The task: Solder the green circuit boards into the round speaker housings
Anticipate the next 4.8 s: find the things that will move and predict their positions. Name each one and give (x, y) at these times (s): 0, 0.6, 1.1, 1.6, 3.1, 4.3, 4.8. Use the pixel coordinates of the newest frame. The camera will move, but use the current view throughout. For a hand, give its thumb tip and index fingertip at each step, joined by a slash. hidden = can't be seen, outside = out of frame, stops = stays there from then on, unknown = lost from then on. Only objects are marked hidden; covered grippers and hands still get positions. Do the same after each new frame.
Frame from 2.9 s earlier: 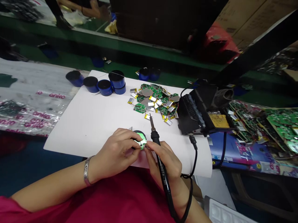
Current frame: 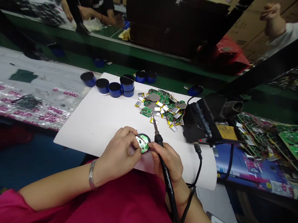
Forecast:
black soldering iron: (164, 167) (173, 152) (173, 149) (173, 148) (184, 158) (179, 148) (161, 160)
round blue speaker housing: (142, 143) (154, 110) (174, 72) (152, 68) stops
green circuit board with battery: (142, 143) (155, 109) (176, 69) (152, 65) stops
round blue speaker housing: (88, 79) (88, 79) (88, 79) (88, 79) (88, 79) (141, 139) (141, 139)
green circuit board with battery: (147, 112) (147, 112) (147, 112) (147, 112) (147, 112) (155, 124) (144, 139)
left hand: (138, 146)/(139, 149) (151, 117)/(151, 103) (170, 75)/(167, 69) (131, 52)/(134, 42) (146, 123)/(148, 112) (143, 143)/(142, 147) (145, 141)/(146, 143)
right hand: (154, 153)/(152, 143) (165, 142)/(169, 134) (166, 140)/(169, 133) (165, 140)/(169, 134) (173, 143)/(176, 136) (165, 129)/(169, 121) (152, 144)/(153, 136)

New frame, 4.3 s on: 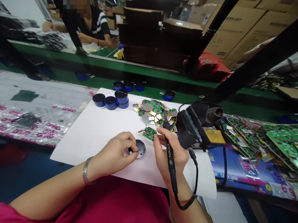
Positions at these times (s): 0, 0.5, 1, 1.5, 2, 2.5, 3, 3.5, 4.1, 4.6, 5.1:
black soldering iron: (170, 155) (155, 168) (167, 164) (168, 162) stops
green circuit board with battery: (150, 133) (140, 148) (141, 147) (141, 150) (142, 150) (142, 150) (142, 147) (142, 148) stops
left hand: (138, 152)/(137, 157) (139, 150)/(141, 153) (141, 148)/(145, 150) (142, 148)/(146, 150) (143, 148)/(146, 150) (142, 148)/(145, 150) (144, 151)/(145, 154) (143, 149)/(144, 153) (143, 149)/(143, 152) stops
right hand: (157, 138)/(159, 130) (146, 153)/(146, 145) (149, 150)/(151, 140) (149, 149)/(153, 139) (149, 149)/(153, 138) (148, 149)/(153, 138) (150, 148)/(155, 138) (149, 149)/(152, 140) stops

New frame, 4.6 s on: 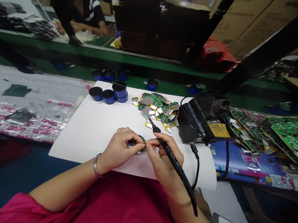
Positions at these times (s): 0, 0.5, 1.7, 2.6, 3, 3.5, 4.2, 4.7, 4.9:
black soldering iron: (171, 157) (171, 157) (193, 163) (174, 183) (167, 186) (169, 185) (183, 178) (162, 163) (162, 162)
left hand: (143, 144)/(143, 146) (143, 144)/(143, 146) (139, 147)/(139, 151) stops
right hand: (149, 144)/(155, 134) (148, 144)/(154, 134) (180, 155)/(181, 141) (165, 178)/(165, 175) (160, 177)/(160, 177) (163, 178)/(162, 175) (175, 172)/(175, 167) (150, 150)/(146, 144) (149, 150)/(147, 144)

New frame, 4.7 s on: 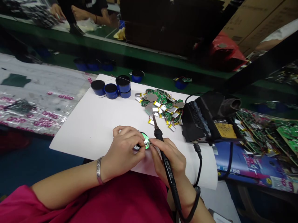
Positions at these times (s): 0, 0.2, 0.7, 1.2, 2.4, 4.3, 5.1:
black soldering iron: (166, 161) (167, 160) (165, 170) (194, 168) (184, 173) hidden (162, 165)
left hand: (143, 144)/(144, 148) (142, 144)/(143, 149) (136, 145)/(138, 149) (135, 145)/(137, 149) (135, 142)/(136, 148) (135, 143)/(135, 148) (140, 145)/(139, 142)
right hand: (154, 148)/(151, 141) (152, 148)/(151, 141) (152, 154)/(155, 145) (176, 154)/(178, 156) (162, 156)/(167, 162) unknown

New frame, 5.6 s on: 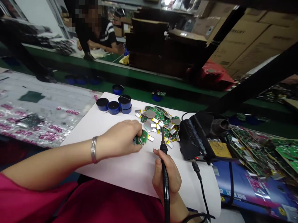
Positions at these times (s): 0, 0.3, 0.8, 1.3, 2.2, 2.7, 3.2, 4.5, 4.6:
black soldering iron: (165, 173) (163, 172) (165, 168) (163, 166) (180, 181) (178, 172) (166, 170) (166, 179) (169, 180)
round blue speaker housing: (138, 139) (147, 93) (140, 86) (131, 89) stops
green circuit board with battery: (142, 138) (151, 90) (142, 81) (131, 85) stops
round blue speaker housing: (102, 105) (102, 104) (102, 104) (102, 104) (141, 153) (141, 153) (141, 153) (141, 155) (141, 155)
green circuit board with battery: hidden hidden hidden hidden (147, 126) (142, 128) (144, 142) (146, 153) (147, 153)
left hand: (139, 142)/(138, 137) (146, 98)/(146, 94) (141, 82)/(138, 80) (104, 107)/(100, 96) (148, 129)/(153, 127) (143, 124)/(145, 120) (149, 142)/(146, 135) (146, 154)/(149, 155) (146, 154)/(150, 155)
right hand: (157, 160)/(160, 151) (156, 160)/(158, 152) (157, 160)/(160, 152) (156, 159)/(158, 153) (169, 165)/(171, 158) (164, 153)/(167, 145) (151, 151)/(153, 142) (152, 160)/(158, 153) (153, 160)/(157, 153)

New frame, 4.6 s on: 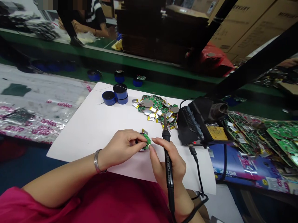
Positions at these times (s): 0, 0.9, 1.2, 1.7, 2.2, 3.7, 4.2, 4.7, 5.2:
black soldering iron: (169, 164) (172, 164) (173, 164) (172, 164) (171, 165) (178, 182) (172, 181) (168, 186) (186, 180)
left hand: (146, 143)/(149, 143) (148, 147)/(151, 150) (146, 143)/(148, 146) (147, 146)/(148, 147) (147, 145)/(147, 148) (142, 144)/(143, 149) stops
right hand: (153, 147)/(156, 140) (155, 148)/(156, 138) (154, 148)/(157, 138) (154, 149)/(156, 139) (155, 150)/(156, 140) (164, 167)/(166, 176) (158, 166)/(163, 183) (157, 170)/(161, 189) (174, 169)/(174, 174)

